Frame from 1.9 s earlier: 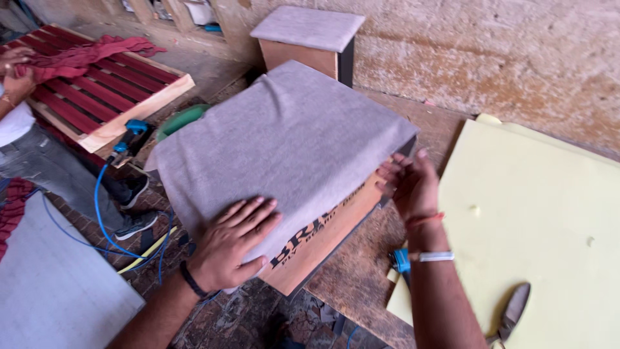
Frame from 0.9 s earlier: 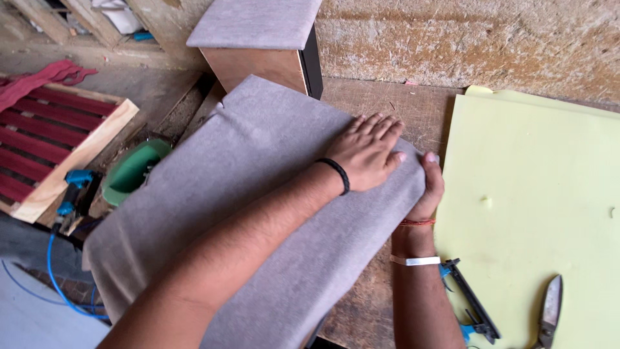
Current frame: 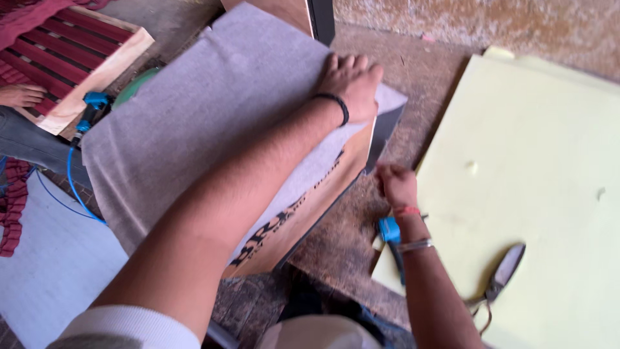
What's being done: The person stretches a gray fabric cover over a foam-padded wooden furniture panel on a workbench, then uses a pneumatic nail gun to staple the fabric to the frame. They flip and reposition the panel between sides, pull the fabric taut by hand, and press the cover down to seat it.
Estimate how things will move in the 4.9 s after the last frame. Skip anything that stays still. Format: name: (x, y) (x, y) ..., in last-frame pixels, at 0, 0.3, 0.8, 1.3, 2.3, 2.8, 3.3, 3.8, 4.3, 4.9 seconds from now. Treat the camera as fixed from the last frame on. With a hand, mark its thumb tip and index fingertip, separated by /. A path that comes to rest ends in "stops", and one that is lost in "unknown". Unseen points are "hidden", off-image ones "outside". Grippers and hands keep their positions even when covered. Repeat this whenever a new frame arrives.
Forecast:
plywood box with gray fabric cover: (237, 141) (232, 136) (235, 145) (228, 143) (247, 144) (246, 141) stops
blue pneumatic staple gun: (392, 240) (409, 242) (421, 202) (405, 173) (389, 188) (356, 207) (343, 215) (310, 236) (281, 257) (296, 250)
left hand: (371, 103)/(374, 75) (374, 93)/(379, 83) (375, 97)/(372, 84) (379, 93)/(373, 83) (314, 167)/(332, 113) (302, 186)/(322, 112) (277, 199)/(286, 151) (272, 212)/(278, 155) (229, 178)/(258, 151) (206, 160)/(241, 142)
right hand: (381, 163)/(375, 166) (383, 259)/(410, 242) (402, 199)/(400, 189) (385, 171)/(382, 160) (370, 181)/(370, 166) (348, 205)/(346, 193) (335, 216)/(336, 191) (305, 247)/(308, 239) (292, 271)/(298, 265) (302, 263)/(308, 251)

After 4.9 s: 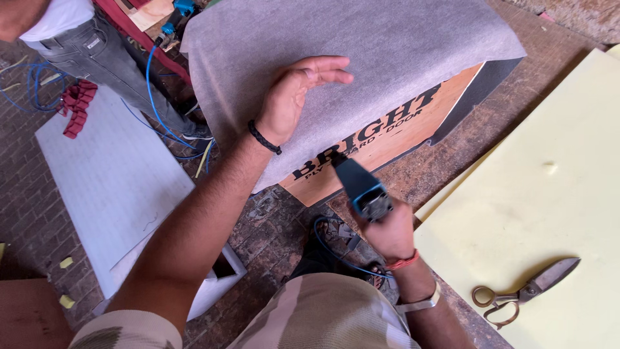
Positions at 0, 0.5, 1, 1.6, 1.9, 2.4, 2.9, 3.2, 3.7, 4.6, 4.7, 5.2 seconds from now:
plywood box with gray fabric cover: (344, 82) (344, 82) (344, 82) (344, 82) (344, 82) (344, 82) (344, 82) (344, 82) (351, 68) (255, 99) (223, 106) (110, 211)
blue pneumatic staple gun: (361, 189) (444, 208) (426, 198) stops
left hand: (309, 70)/(345, 62) (289, 82)/(321, 81) (295, 68)/(331, 65) (176, 247)/(185, 240) (149, 296)/(160, 286) (228, 204)/(237, 198) (254, 202)/(264, 199) (227, 168)/(235, 163) (282, 3)/outside (141, 157)/(168, 147) (106, 172)/(134, 157) (46, 291)/(63, 277)
right hand: (354, 208)/(362, 201) (426, 217)/(437, 198) (372, 148)/(366, 143) (145, 219)/(139, 216) (113, 245)/(108, 241) (210, 151)/(193, 146) (259, 149)/(242, 101) (259, 144)/(239, 107) (267, 153)/(262, 120) (325, 91)/(328, 61) (289, 93)/(290, 65) (125, 154)/(122, 144)

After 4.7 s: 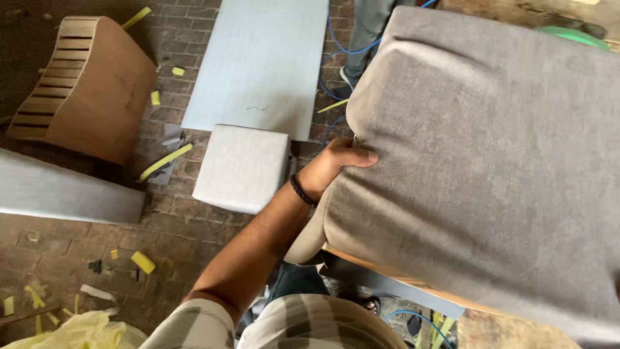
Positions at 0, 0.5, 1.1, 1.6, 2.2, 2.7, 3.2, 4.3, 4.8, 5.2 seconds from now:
plywood box with gray fabric cover: (480, 174) (275, 116) (233, 123) (226, 140) stops
crumpled gray fabric bundle: (233, 292) (233, 292) (233, 292) (233, 292) (215, 318) (221, 316) (208, 293) hidden hidden hidden
left hand: (368, 158)/(381, 151) (201, 146)/(214, 141) (195, 168)/(198, 170) (240, 275)/(241, 278) (259, 313)/(254, 323) (252, 332)/(263, 345) (274, 191)/(277, 183) (474, 191)/(473, 189) (518, 158)/(517, 162) (548, 151)/(551, 153)
right hand: (581, 264)/(597, 225) (343, 103)/(342, 84) (272, 128)/(266, 105) (220, 224)/(208, 222) (256, 252)/(253, 253) (243, 245)/(242, 245) (266, 147)/(262, 141) (523, 232)/(525, 223) (525, 218)/(527, 213) (522, 205)/(521, 203)

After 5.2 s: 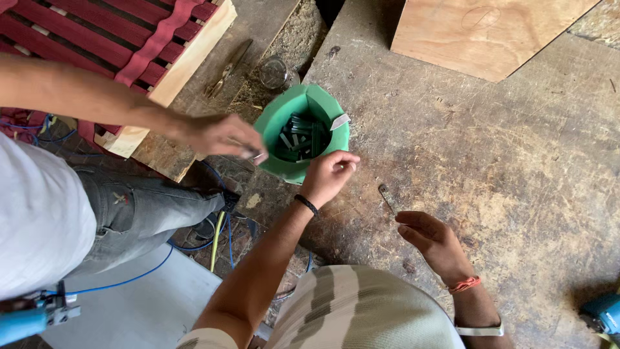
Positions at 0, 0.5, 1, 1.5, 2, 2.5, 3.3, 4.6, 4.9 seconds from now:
blue pneumatic staple gun: (604, 313) (604, 313) (604, 313) (604, 313) outside (576, 320) (523, 309) stops
large brass-handled scissors: hidden hidden hidden hidden outside outside outside (446, 268) (448, 267)
metal staple strips: hidden hidden (312, 125) (379, 207) (405, 257) (414, 267) (416, 262) stops
left hand: (354, 164)/(356, 159) (315, 120)/(315, 124) (317, 130)/(313, 120) (384, 200)/(384, 188) (412, 230)/(417, 228) (419, 249)/(414, 235) (424, 286)/(418, 275) outside outside
right hand: (404, 231)/(398, 218) (397, 229)/(394, 217) (401, 235)/(397, 222) (435, 266)/(435, 250) (597, 343)/outside (548, 318)/(563, 315) outside (432, 273)/(436, 255) (434, 267)/(442, 251)

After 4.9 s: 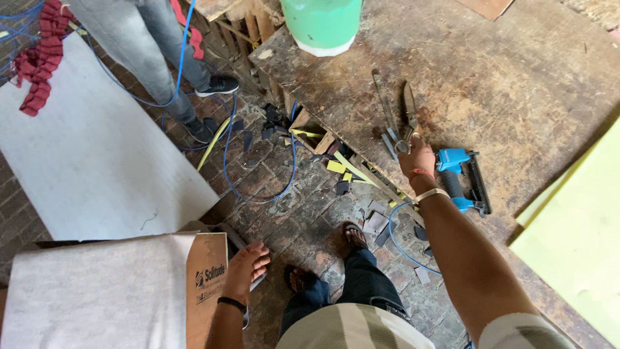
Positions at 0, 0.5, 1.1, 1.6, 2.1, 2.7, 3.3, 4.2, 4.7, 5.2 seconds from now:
large brass-handled scissors: (410, 121) (418, 112) (425, 84) (387, 108) hidden hidden hidden hidden hidden hidden
left hand: (257, 247)/(262, 243) (315, 191)/(318, 189) (342, 172)/(342, 171) (263, 228)/(267, 223) (198, 337)/(202, 329) outside (131, 310)/(114, 300) (292, 331)/(289, 324) (290, 326)/(292, 322) (281, 251)/(282, 248)
right hand: (399, 149)/(409, 139) (407, 131)/(405, 133) (417, 130)/(413, 135) (364, 125)/(367, 124) (214, 245)/(205, 243) (138, 279)/(115, 267) (152, 282)/(135, 260) (366, 337)/(373, 329) (370, 338)/(373, 335) (352, 283)/(354, 278)

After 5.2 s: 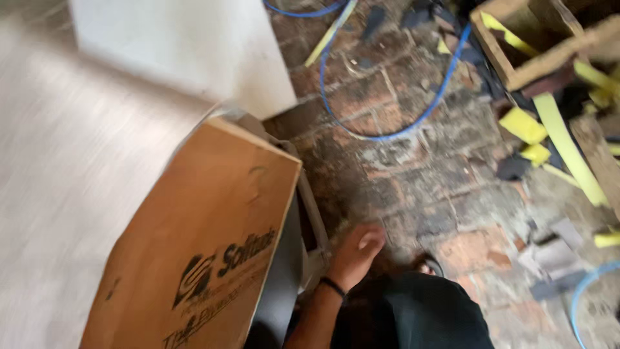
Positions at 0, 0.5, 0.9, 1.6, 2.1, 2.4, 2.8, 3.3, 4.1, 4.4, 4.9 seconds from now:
plywood box with gray fabric cover: (136, 213) (136, 213) (136, 213) (136, 213) (136, 213) (136, 213) (136, 213) (136, 213) (32, 94) (52, 86) (83, 90)
blue pneumatic staple gun: hidden hidden hidden hidden hidden (407, 323) (349, 293) (375, 277) outside stops
left hand: (385, 242)/(384, 234) outside unknown
right hand: (466, 337)/(470, 329) (399, 246)/(401, 225) unknown

